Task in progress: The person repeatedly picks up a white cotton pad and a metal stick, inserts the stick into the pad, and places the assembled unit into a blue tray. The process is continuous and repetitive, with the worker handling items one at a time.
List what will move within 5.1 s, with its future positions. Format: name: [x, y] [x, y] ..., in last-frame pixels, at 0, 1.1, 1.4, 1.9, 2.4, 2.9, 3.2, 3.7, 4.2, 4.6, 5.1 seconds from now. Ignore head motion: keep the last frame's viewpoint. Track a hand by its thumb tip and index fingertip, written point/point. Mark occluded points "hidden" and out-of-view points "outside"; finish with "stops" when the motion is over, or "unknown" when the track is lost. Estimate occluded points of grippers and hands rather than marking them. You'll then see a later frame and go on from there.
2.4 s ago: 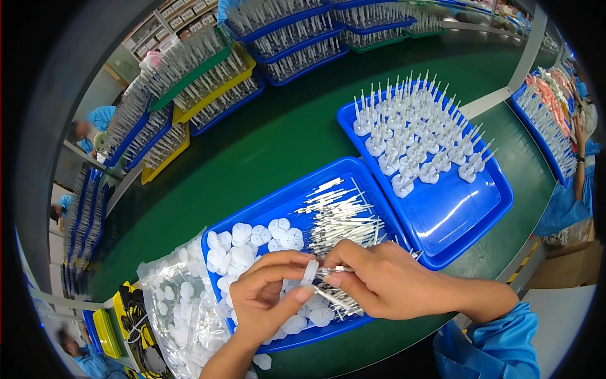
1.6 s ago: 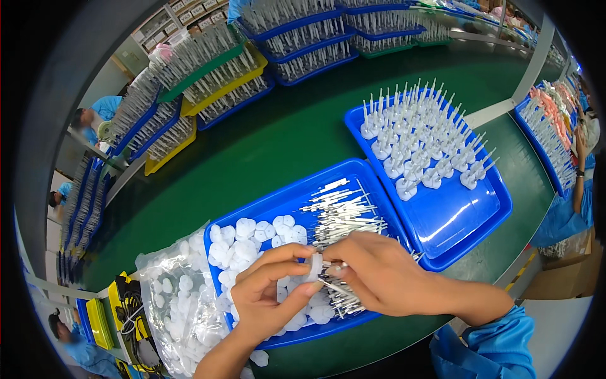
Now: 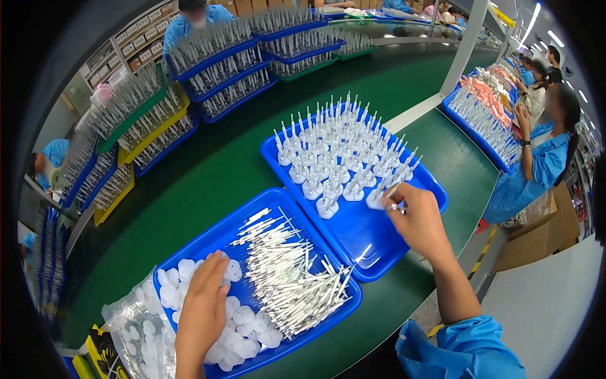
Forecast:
white rounded pad: hidden [242, 284] [248, 285] [250, 296] [262, 297] [251, 297] [253, 299] [227, 284] [232, 271] [241, 283] [244, 286]
thin white metal-tipped stick: hidden [269, 281] [266, 283] [263, 294] [269, 294] [262, 291] [258, 289] [251, 286] [259, 289] [266, 291] hidden
thin white metal-tipped stick: hidden hidden hidden hidden hidden hidden hidden hidden hidden [280, 246] [261, 280]
left hand: [225, 290]/[225, 266] [225, 289]/[236, 283] [253, 302]/[242, 287] [251, 314]/[244, 294] [262, 318]/[258, 297] [262, 312]/[249, 298] [264, 315]/[252, 302] [228, 293]/[216, 269] [222, 277]/[232, 261] [225, 285]/[236, 286] [231, 293]/[234, 286]
right hand: [388, 203]/[389, 201] [269, 289]/[264, 280] [269, 293]/[271, 282] [265, 300]/[270, 291] [275, 301]/[281, 290] [271, 298]/[268, 291] [273, 302]/[270, 294] [263, 263]/[257, 251] [267, 226]/[265, 221] [272, 255]/[280, 249] [270, 283]/[260, 275]

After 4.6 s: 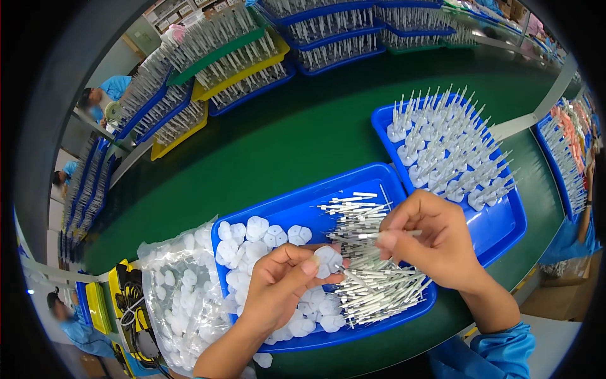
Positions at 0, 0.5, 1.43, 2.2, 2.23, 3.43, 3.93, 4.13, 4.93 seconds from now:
white rounded pad: [327, 261] [327, 266] [327, 278] [332, 277] [333, 277] [297, 248] [307, 238] [303, 247] [323, 265]
thin white metal-tipped stick: [352, 276] hidden hidden hidden hidden [282, 279] [311, 271] [308, 277] [344, 291]
thin white metal-tipped stick: [390, 234] [355, 264] [349, 277] [349, 274] [348, 274] [298, 269] [329, 256] [327, 261] hidden
thin white metal-tipped stick: hidden hidden hidden hidden hidden hidden hidden [332, 204] [347, 269]
left hand: [308, 260]/[319, 262] [312, 270]/[318, 262] [328, 297]/[328, 274] [333, 296]/[327, 269] [334, 296]/[328, 269] [280, 242]/[286, 223] [298, 249]/[304, 238] [293, 253]/[296, 251] [322, 284]/[317, 265]
right hand: [381, 242]/[388, 236] [364, 270]/[355, 259] [355, 286]/[360, 275] [353, 281]/[355, 269] [354, 280]/[355, 270] [351, 204]/[345, 195] [346, 204]/[339, 195] [356, 221]/[347, 205] [356, 276]/[358, 266]

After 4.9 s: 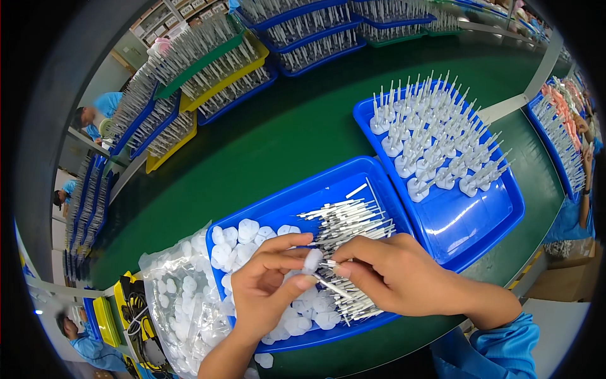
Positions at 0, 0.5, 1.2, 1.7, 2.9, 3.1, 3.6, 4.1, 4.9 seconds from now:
white rounded pad: [312, 262] [313, 276] [316, 270] [317, 273] [498, 186] stops
white rounded pad: hidden hidden hidden hidden [289, 236] [295, 239] [253, 212] [282, 228] [319, 256]
thin white metal-tipped stick: [332, 287] [338, 311] hidden hidden hidden hidden hidden hidden hidden
thin white metal-tipped stick: hidden hidden hidden hidden hidden hidden hidden [339, 209] [347, 257]
left hand: [310, 281]/[303, 262] [313, 295]/[311, 274] [322, 290]/[312, 266] [325, 292]/[317, 276] [287, 257]/[283, 237] [293, 253]/[289, 235] [236, 217]/[252, 199] [272, 238]/[277, 232] [306, 264]/[311, 255]
right hand: [342, 271]/[344, 262] [339, 282]/[344, 272] [337, 273]/[335, 261] [340, 278]/[339, 271] [506, 192]/[509, 191] [522, 190]/[523, 182] [317, 212]/[309, 203] [349, 218]/[337, 207] [350, 264]/[340, 252]

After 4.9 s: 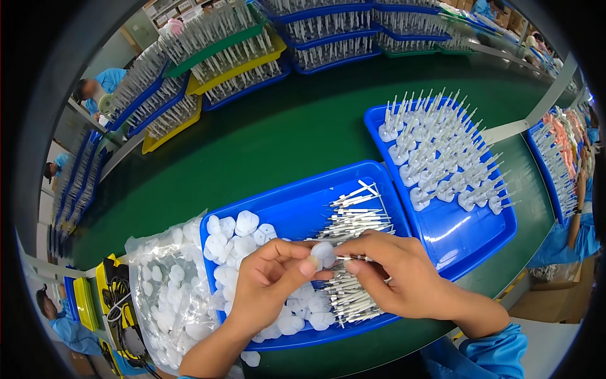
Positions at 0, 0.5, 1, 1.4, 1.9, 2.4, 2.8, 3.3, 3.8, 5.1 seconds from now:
white rounded pad: [322, 255] [322, 256] [323, 262] [324, 269] [324, 277] [326, 273] [323, 271] [326, 277] [309, 249] [329, 276]
thin white metal-tipped stick: [352, 258] [354, 263] [350, 265] [345, 270] [340, 276] [337, 271] [330, 274] [320, 278] [311, 282] hidden
thin white metal-tipped stick: hidden hidden hidden hidden hidden hidden hidden hidden [367, 256] [344, 276]
left hand: [308, 262]/[313, 253] [315, 273]/[312, 259] [319, 281]/[316, 261] [323, 291]/[321, 267] [316, 299]/[321, 275] [320, 296]/[323, 272] [328, 290]/[325, 266] [329, 295]/[327, 268] [296, 252]/[305, 237] [321, 300]/[325, 278]
right hand: [354, 265]/[345, 252] [352, 272]/[355, 259] [353, 274]/[359, 267] [349, 278]/[356, 272] [347, 281]/[354, 275] [342, 279]/[346, 271] [345, 276]/[344, 267] [348, 281]/[343, 270] [357, 268]/[354, 248] [346, 282]/[358, 274]

